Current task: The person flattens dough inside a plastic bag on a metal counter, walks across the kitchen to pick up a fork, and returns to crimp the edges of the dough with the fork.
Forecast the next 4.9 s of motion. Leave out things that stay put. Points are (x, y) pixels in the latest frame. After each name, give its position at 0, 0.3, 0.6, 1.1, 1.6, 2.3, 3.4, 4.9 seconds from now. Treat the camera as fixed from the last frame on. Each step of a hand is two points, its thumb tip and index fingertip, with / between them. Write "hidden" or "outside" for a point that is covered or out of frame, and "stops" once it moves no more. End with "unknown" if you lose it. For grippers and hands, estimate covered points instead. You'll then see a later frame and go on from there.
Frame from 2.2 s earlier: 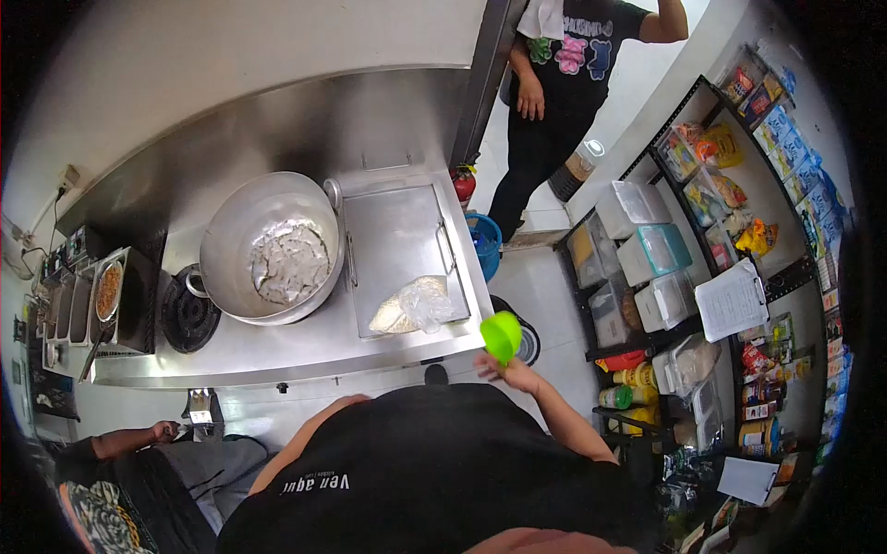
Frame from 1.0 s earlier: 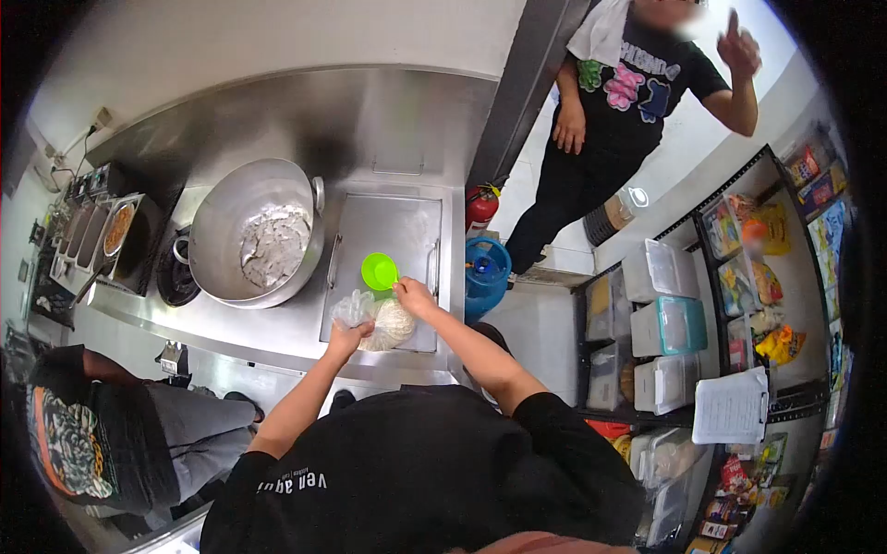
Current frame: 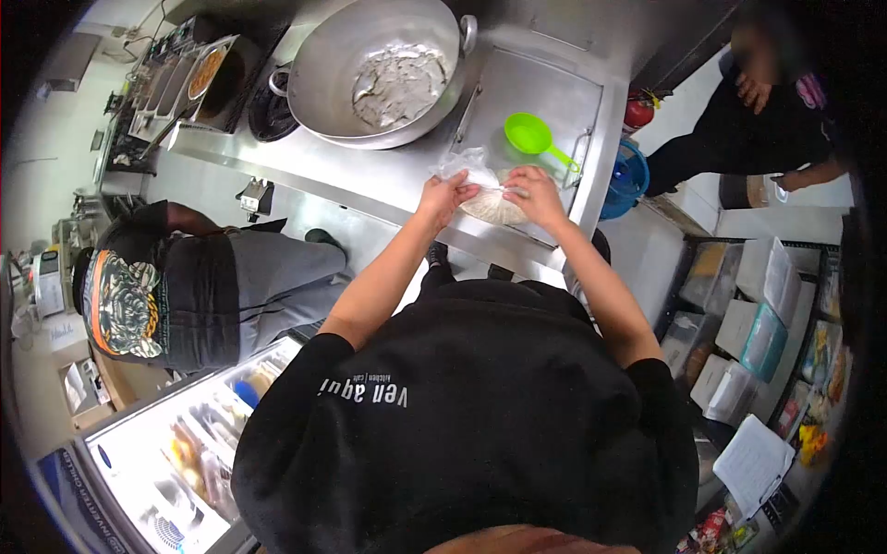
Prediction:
clear plastic bag of pale dough: (488, 197) (481, 189) (486, 175) (490, 173) (488, 175) (495, 192) (488, 190) (479, 171)
left hand: (464, 170)/(462, 175) (448, 182)/(432, 180) (497, 189)/(495, 184) (494, 182)/(488, 181) (500, 187)/(492, 183) (494, 190)/(491, 172) (476, 202)/(479, 184) (488, 186)/(483, 180)
right hand: (506, 196)/(507, 188) (504, 192)/(508, 184) (504, 192)/(504, 184) (500, 192)/(499, 180) (502, 193)/(502, 187) (493, 197)/(494, 183) (496, 199)/(495, 193) (496, 189)/(492, 178)

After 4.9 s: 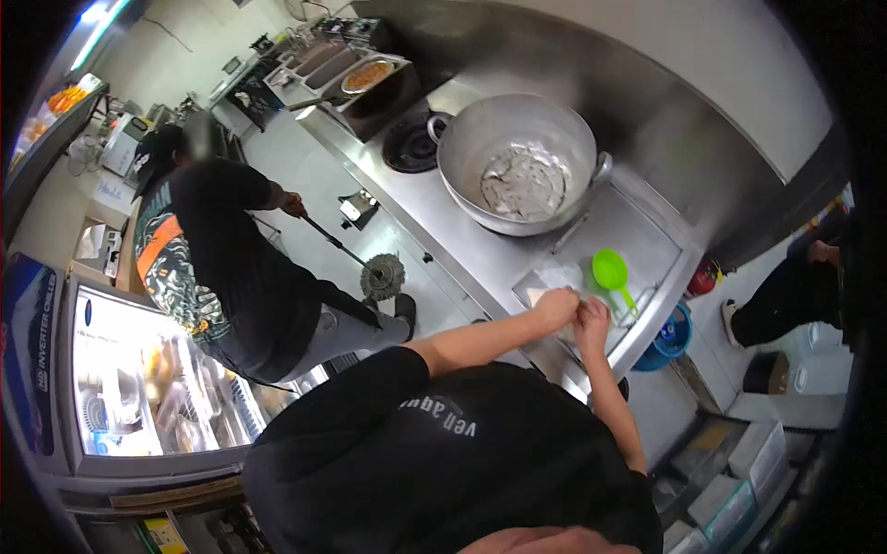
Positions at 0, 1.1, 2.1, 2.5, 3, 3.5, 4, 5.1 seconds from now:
clear plastic bag of pale dough: (565, 295) (564, 295) (567, 313) (563, 301) (571, 302) (579, 299) (569, 307) (562, 306)

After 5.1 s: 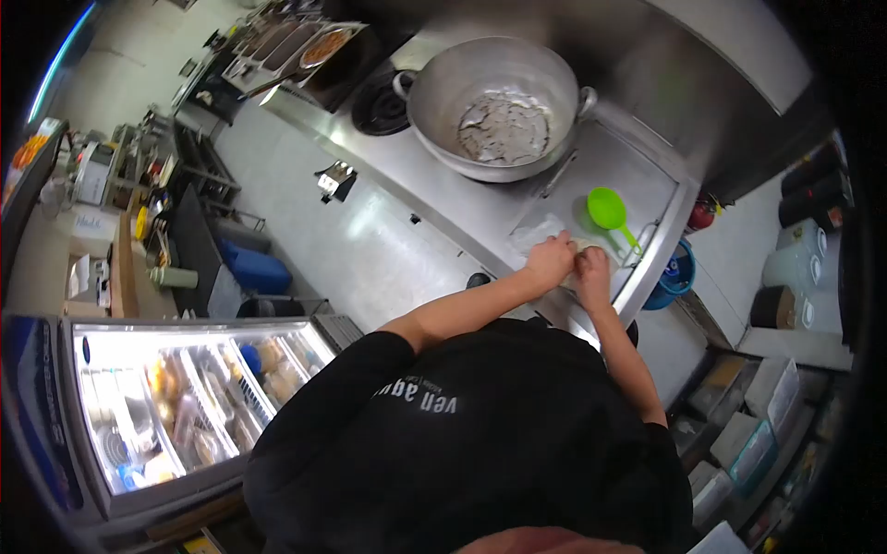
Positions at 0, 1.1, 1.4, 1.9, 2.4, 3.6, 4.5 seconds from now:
clear plastic bag of pale dough: (561, 249) (576, 249) (578, 248) (579, 250) (579, 253) (567, 254) (562, 237)

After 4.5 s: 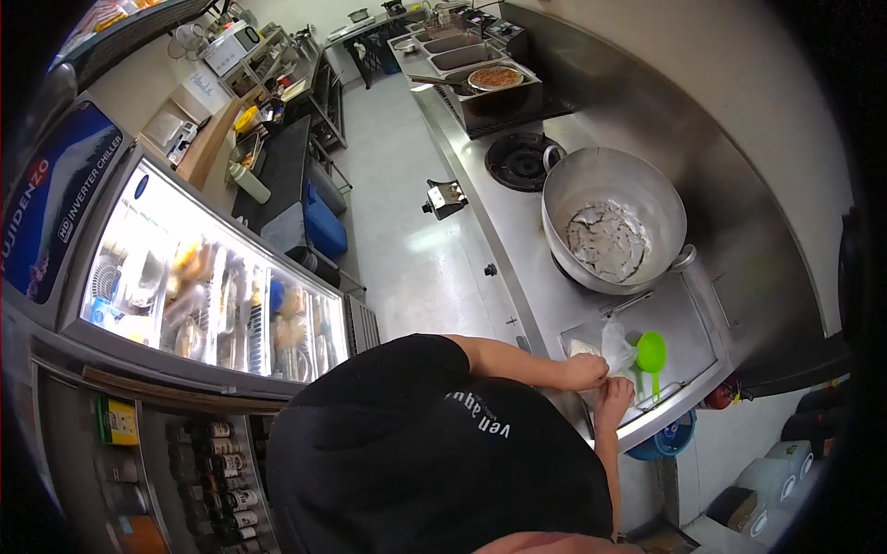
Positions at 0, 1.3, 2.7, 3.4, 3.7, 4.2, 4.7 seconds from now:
clear plastic bag of pale dough: (607, 357) (614, 374) (609, 383) (607, 368) (605, 362) (602, 357) (611, 368)

